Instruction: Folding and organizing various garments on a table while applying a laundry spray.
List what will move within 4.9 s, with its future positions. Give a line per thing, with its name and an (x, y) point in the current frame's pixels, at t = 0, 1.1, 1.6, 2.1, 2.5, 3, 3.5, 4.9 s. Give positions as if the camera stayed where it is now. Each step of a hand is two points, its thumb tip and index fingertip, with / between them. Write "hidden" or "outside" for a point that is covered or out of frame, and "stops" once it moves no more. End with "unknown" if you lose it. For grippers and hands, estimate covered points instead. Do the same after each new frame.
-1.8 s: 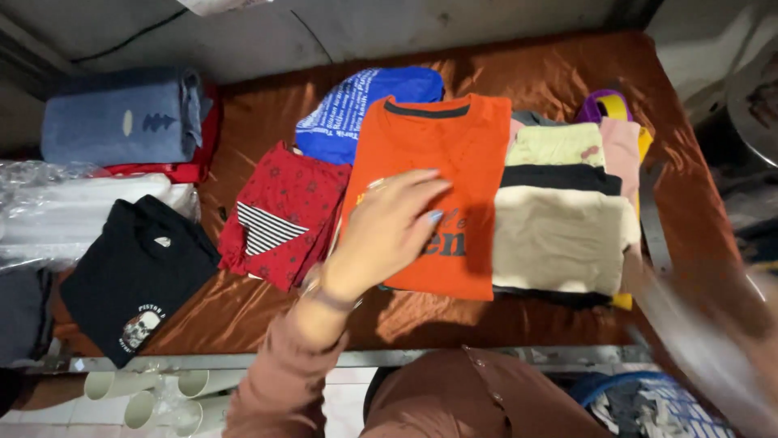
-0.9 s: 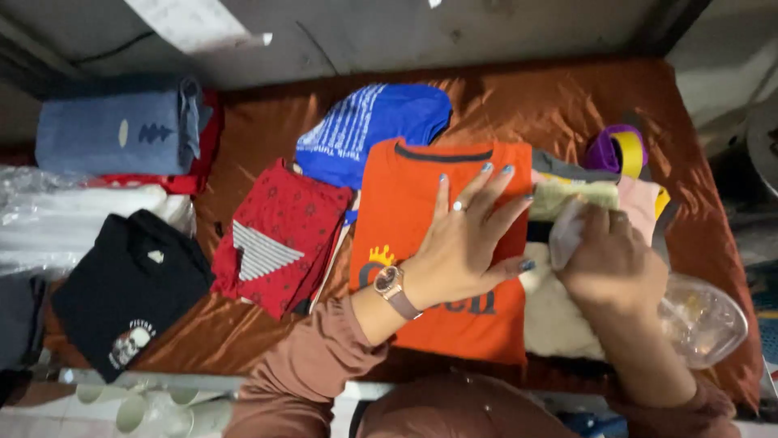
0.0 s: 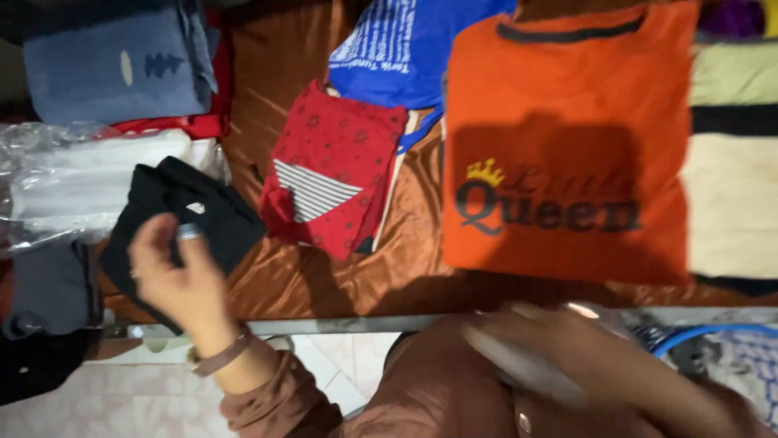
clear spray bottle: (541, 359) (438, 241) (421, 259) (442, 257) (444, 257) (439, 267) (445, 260) (441, 264)
clothes bundle with red star-print top: (334, 170) (343, 190) (318, 170) (340, 186) (348, 176) (340, 185) (347, 183) (345, 191)
left hand: (185, 229)/(164, 220) (319, 241)/(328, 225) (243, 158)/(246, 139) (343, 273)/(358, 232) (308, 215)/(306, 207) (327, 239)/(333, 222) (318, 240)/(320, 213) (334, 244)/(330, 212)
right hand: (487, 325)/(466, 300) (427, 212)/(436, 180) (398, 245)/(387, 215) (424, 234)/(429, 196) (426, 231)/(431, 194) (415, 244)/(414, 224) (428, 232)/(429, 196) (429, 236)/(432, 198)

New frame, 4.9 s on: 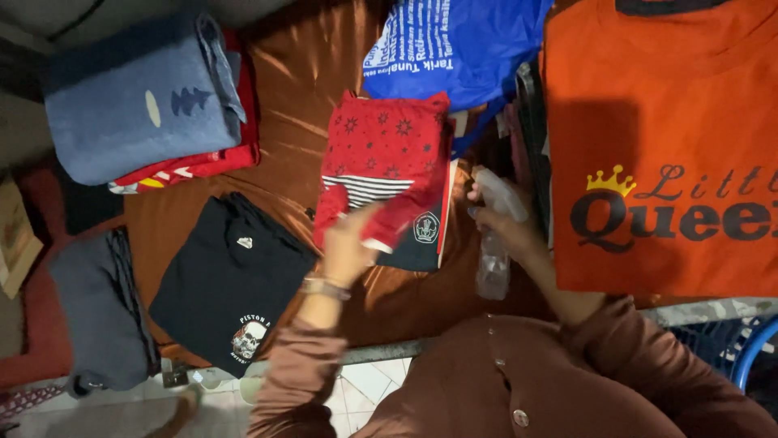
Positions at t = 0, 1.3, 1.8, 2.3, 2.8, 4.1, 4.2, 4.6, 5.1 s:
clear spray bottle: (495, 241) (505, 246) (467, 256) (481, 230) (494, 189) (485, 173) stops
clothes bundle with red star-print top: (387, 176) (387, 171) (341, 145) (363, 145) (392, 182) (383, 165) (384, 163) (384, 162) (215, 108)
beige T-shirt with pink bear: (450, 207) (450, 207) (450, 207) (450, 207) (450, 207) (450, 207) (450, 207) (421, 216) (394, 229)
left hand: (380, 233)/(373, 200) (384, 247)/(380, 208) (307, 176)/(304, 143) (336, 189)/(327, 156) (418, 278)/(416, 250) (389, 230)/(368, 214) (374, 225)/(359, 212) (368, 220)/(363, 204) (170, 112)/(151, 90)
right hand: (479, 213)/(477, 172) (485, 222)/(482, 182) (432, 235)/(423, 207) (460, 203)/(455, 167) (470, 166)/(503, 127) (449, 227)/(442, 212) (453, 229)/(446, 220) (441, 208)/(428, 213) (429, 252)/(412, 228)

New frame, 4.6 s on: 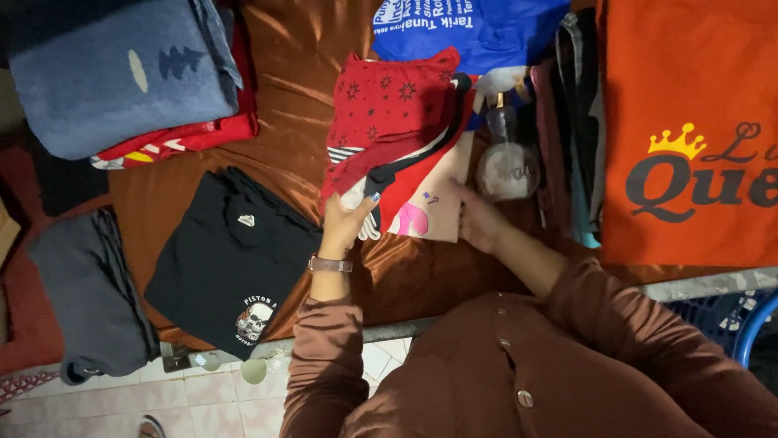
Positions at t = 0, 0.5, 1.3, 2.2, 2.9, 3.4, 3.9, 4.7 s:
clear spray bottle: (506, 151) (506, 151) (506, 151) (506, 151) (506, 151) (506, 151) (508, 143) (504, 211)
clothes bundle with red star-print top: (395, 136) (219, 67) (337, 166) (337, 166) (337, 166) (337, 166) (349, 181) (375, 194)
beige T-shirt with pink bear: (432, 195) (408, 207) outside outside outside outside outside hidden
left hand: (376, 197)/(372, 181) (170, 70)/(148, 44) (533, 148)/(548, 72) outside outside (341, 258)/(354, 250) (362, 225)/(383, 215) (393, 282)/(353, 274)
right hand: (451, 187)/(437, 192) (442, 231)/(424, 207) outside unknown

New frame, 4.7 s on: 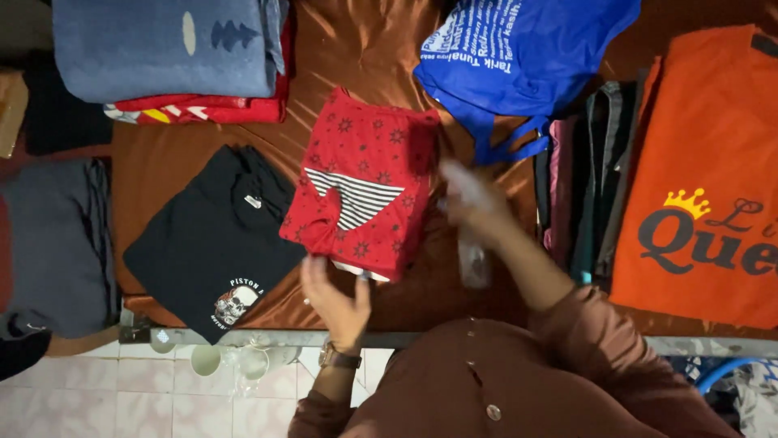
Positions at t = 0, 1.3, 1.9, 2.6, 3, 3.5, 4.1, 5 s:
clear spray bottle: (472, 231) (470, 275) (521, 241) (480, 251) (501, 186) (526, 150) stops
clothes bundle with red star-print top: (362, 185) (374, 182) (376, 179) (371, 174) (376, 184) (375, 190) (327, 257) outside
left hand: (358, 276)/(322, 260) (313, 164)/(316, 152) (360, 266)/(378, 231) (302, 180)/(302, 166) (368, 287)/(376, 244) (343, 252)/(360, 243) (303, 315)/(294, 296) (647, 115)/(647, 60)
right hand: (434, 216)/(421, 188) (431, 269)/(416, 244) (496, 220)/(490, 179) (432, 239)/(421, 207) (459, 166)/(493, 126) (393, 230)/(388, 214) (391, 296)/(378, 277) (738, 355)/(728, 319)

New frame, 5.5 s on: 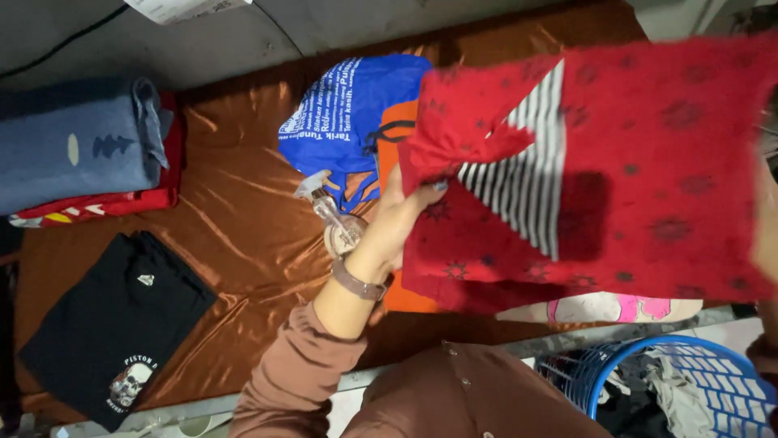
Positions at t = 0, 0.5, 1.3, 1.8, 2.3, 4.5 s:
clothes bundle with red star-print top: (590, 176) (577, 196) (587, 188) (592, 181) (592, 184) (550, 219)
black skull-print T-shirt: (118, 328) (118, 328) (118, 328) (118, 328) (118, 328) (135, 318)
left hand: (437, 193)/(434, 148) (473, 101)/(469, 82) (538, 88)/(540, 56) (566, 206)/(553, 139) (500, 287)/(505, 243) (210, 317)/(178, 308)

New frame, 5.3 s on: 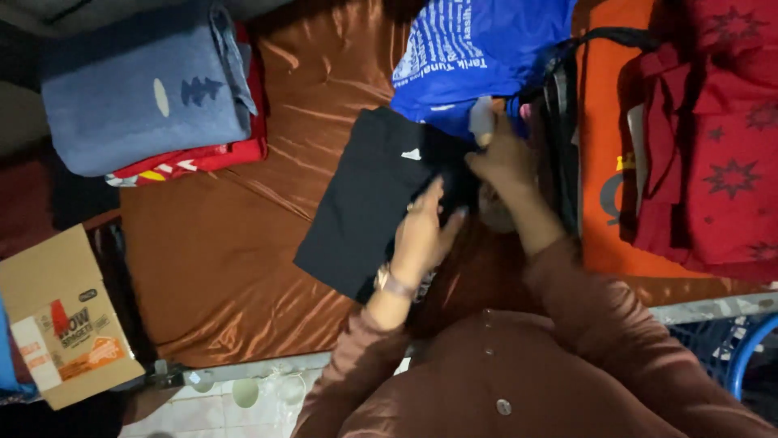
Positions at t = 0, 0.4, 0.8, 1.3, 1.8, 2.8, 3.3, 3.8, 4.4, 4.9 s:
clear spray bottle: (492, 176) (486, 154) (493, 262) (487, 254) (525, 270) (496, 236) (482, 264) (486, 149) (450, 128) hidden
black skull-print T-shirt: (379, 204) (386, 203) (389, 208) (387, 212) (324, 210) (327, 206) (324, 208) (344, 203) (327, 247) outside
left hand: (455, 214)/(432, 178) (351, 258)/(321, 239) (296, 231)/(290, 224) (327, 265)/(322, 263) (387, 219)/(365, 191) (354, 224)/(365, 216) (373, 232)/(373, 220) (272, 268)/(254, 273) (263, 308)/(258, 283) (328, 190)/(328, 156)
right hand: (472, 157)/(505, 103) (467, 151)/(490, 110) (454, 247)/(447, 214) (457, 244)/(445, 214) (493, 257)/(474, 211) (473, 213)/(457, 171) (442, 248)/(429, 227) (423, 156)/(420, 129) (382, 235)/(370, 218) outside

